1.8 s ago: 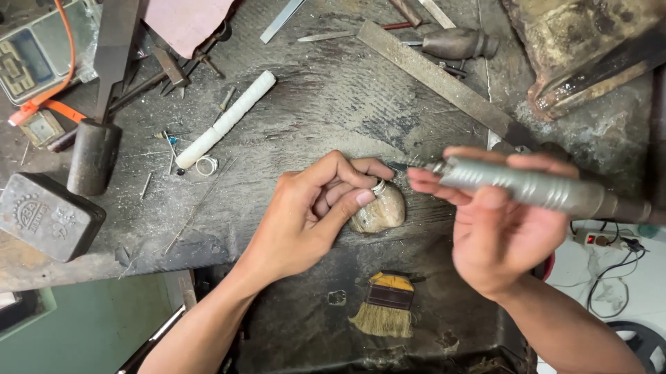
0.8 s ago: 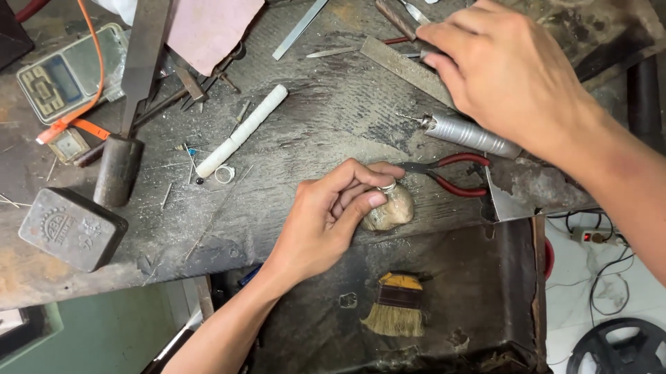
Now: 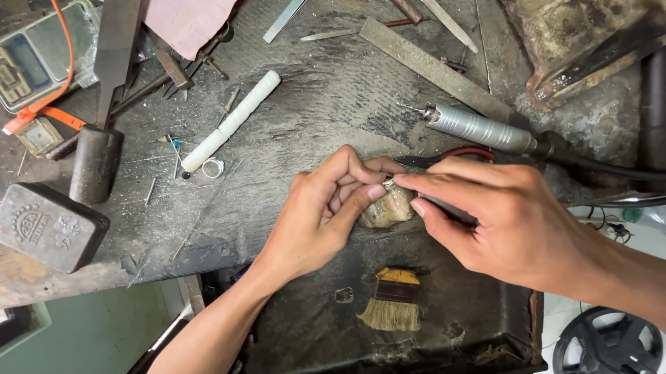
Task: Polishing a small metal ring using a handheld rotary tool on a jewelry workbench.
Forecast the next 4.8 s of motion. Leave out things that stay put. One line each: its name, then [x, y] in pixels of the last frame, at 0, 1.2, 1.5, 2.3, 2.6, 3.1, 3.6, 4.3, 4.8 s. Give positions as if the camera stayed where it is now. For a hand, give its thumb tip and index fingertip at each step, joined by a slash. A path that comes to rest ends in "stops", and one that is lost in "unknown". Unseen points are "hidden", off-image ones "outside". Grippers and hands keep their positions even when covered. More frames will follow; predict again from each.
left hand: [383, 187]/[362, 196] [378, 186]/[379, 186] [381, 186]/[376, 184] [376, 185]/[376, 184] [379, 185]/[378, 184] [380, 184]/[378, 183] [379, 184]/[376, 186] [376, 186]/[371, 186] [371, 186]/[369, 190]
right hand: [415, 202]/[394, 173] [412, 194]/[394, 173] [409, 192]/[396, 174] [409, 183]/[406, 185] [410, 184]/[402, 181] [411, 183]/[403, 179] [409, 187]/[427, 196] [429, 188]/[433, 189] [421, 182]/[438, 186]

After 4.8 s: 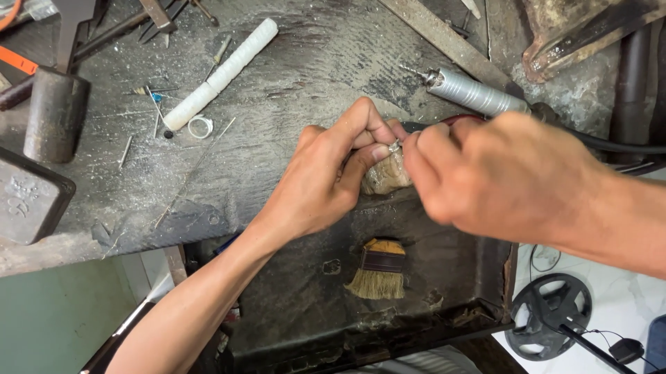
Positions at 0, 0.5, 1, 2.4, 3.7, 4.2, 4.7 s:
left hand: [381, 145]/[381, 149] [381, 148]/[382, 152] [386, 144]/[388, 145] [387, 144]/[388, 144] stops
right hand: [427, 144]/[442, 150] [441, 144]/[449, 172] [422, 148]/[417, 146] [418, 138]/[436, 156] [421, 143]/[451, 160] [418, 143]/[452, 162] [419, 144]/[437, 155]

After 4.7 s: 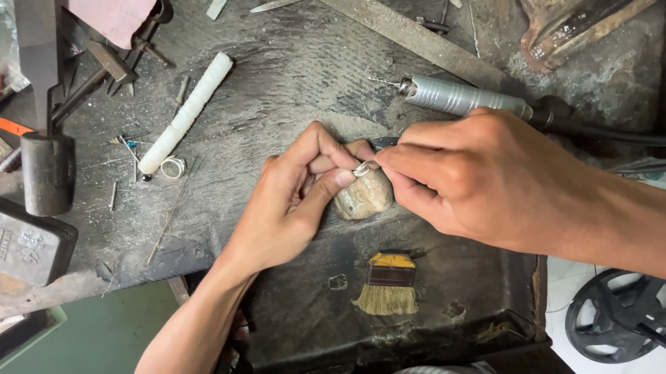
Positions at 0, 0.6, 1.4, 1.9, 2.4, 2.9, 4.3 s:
silver rotary tool handpiece: [467, 100] [467, 100] [467, 100] [467, 100] [467, 100] [467, 100] [504, 174]
right hand: [388, 168]/[409, 180] [385, 164]/[415, 183] [391, 165]/[423, 182] [391, 161]/[427, 176] unknown

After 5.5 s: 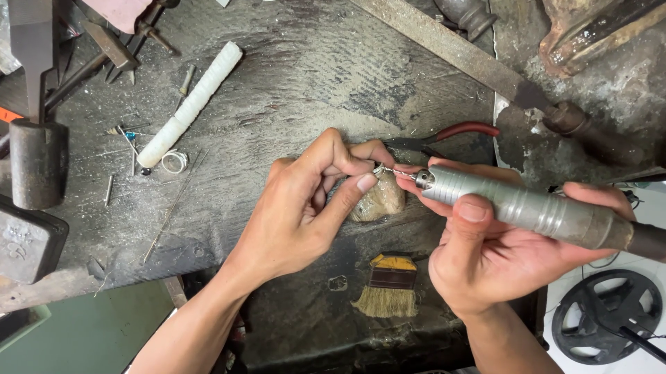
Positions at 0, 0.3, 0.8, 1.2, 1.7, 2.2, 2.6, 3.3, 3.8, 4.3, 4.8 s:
silver rotary tool handpiece: [520, 208] [519, 217] [520, 219] [520, 218] [518, 215] [525, 208] [521, 209] [518, 217] [523, 214] [519, 219] [508, 228]
right hand: [484, 192]/[567, 184] [462, 199]/[550, 189] [443, 189]/[488, 175] [435, 187]/[461, 174] [430, 189]/[458, 172] [454, 185]/[470, 166] [444, 187]/[465, 167] [427, 186]/[456, 171] [443, 187]/[462, 170] [442, 194]/[468, 173] [414, 190]/[467, 177]

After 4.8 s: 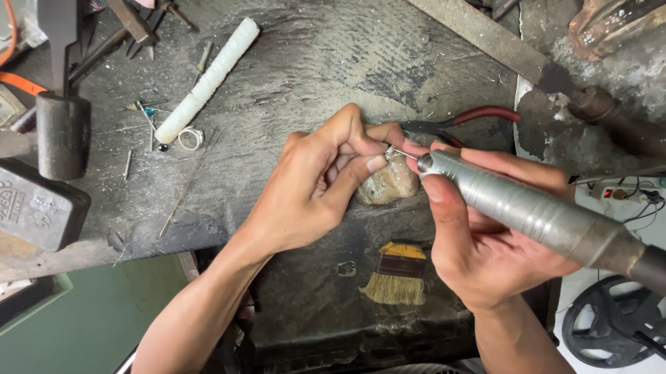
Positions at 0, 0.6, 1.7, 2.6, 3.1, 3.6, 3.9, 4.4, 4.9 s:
silver rotary tool handpiece: [526, 208] [535, 197] [534, 194] [551, 189] [532, 201] [538, 194] [580, 204] [552, 184] [547, 182]
left hand: [384, 153]/[353, 164] [383, 155]/[353, 164] [386, 152]/[358, 165] [384, 156]/[355, 164] [383, 154]/[357, 167] [386, 158]/[357, 169] [382, 156]/[360, 166] [383, 160]/[368, 151] [397, 179]/[368, 165]
right hand: [428, 170]/[484, 158] [432, 157]/[469, 150] [439, 164]/[480, 152] [448, 165]/[479, 152] [430, 162]/[476, 150] [431, 163]/[481, 148] [488, 176]/[516, 150] [482, 173]/[500, 143] [479, 177]/[492, 146]

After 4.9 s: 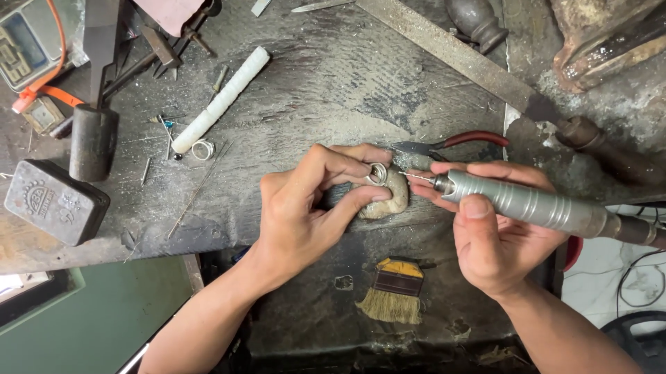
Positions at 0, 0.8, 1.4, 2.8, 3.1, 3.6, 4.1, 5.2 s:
small silver ring: [377, 173] [377, 177] [376, 173] [377, 170] [378, 169] [394, 170] stops
left hand: [384, 194]/[357, 180] [382, 192]/[374, 178] [385, 191]/[367, 173] [364, 168]/[381, 160] [362, 163]/[384, 158] [388, 154]/[408, 166] stops
right hand: [463, 196]/[476, 168] [465, 194]/[477, 165] [464, 193]/[478, 162] [466, 192]/[475, 164] [466, 191]/[475, 164] [476, 190]/[487, 171] stops

